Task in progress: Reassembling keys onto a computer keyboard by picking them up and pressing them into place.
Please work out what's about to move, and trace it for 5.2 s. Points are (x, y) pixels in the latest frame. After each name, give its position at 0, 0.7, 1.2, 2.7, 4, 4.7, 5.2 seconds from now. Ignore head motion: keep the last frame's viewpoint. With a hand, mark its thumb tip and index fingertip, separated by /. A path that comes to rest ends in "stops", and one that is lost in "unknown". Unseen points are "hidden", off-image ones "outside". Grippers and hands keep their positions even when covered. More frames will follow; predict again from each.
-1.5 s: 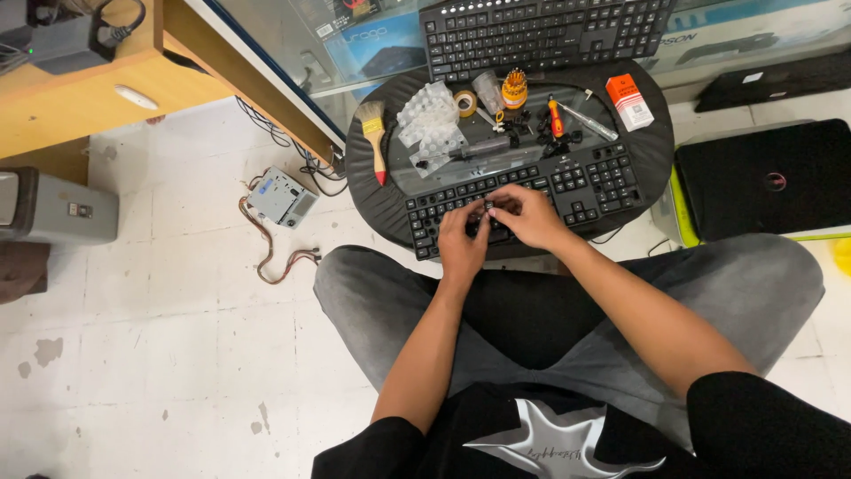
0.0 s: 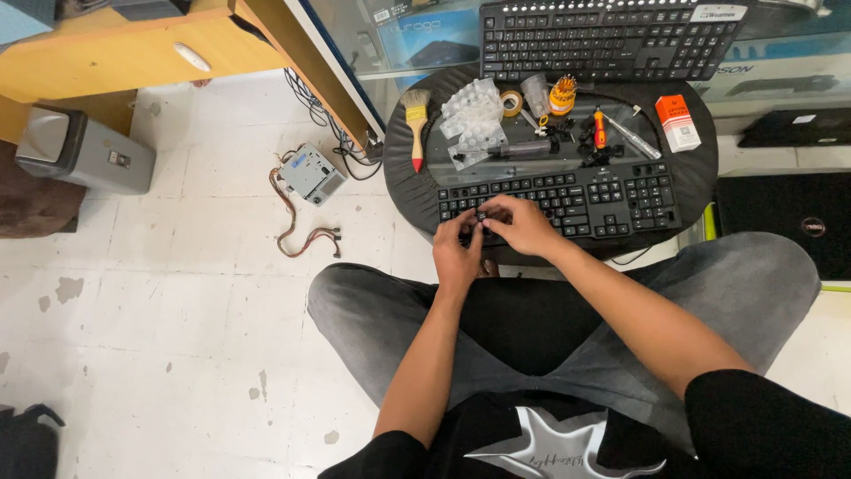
small black keycap: (480, 216) (470, 217) (465, 219) (471, 224) (497, 218) stops
left hand: (478, 227)/(473, 211) (427, 241)/(413, 228) (459, 246)/(429, 233) (459, 242)/(430, 226) (466, 222)/(446, 212) stops
right hand: (486, 220)/(480, 207) (474, 222)/(469, 209) (470, 223)/(465, 211) (475, 227)/(470, 216) (501, 225)/(496, 211) stops

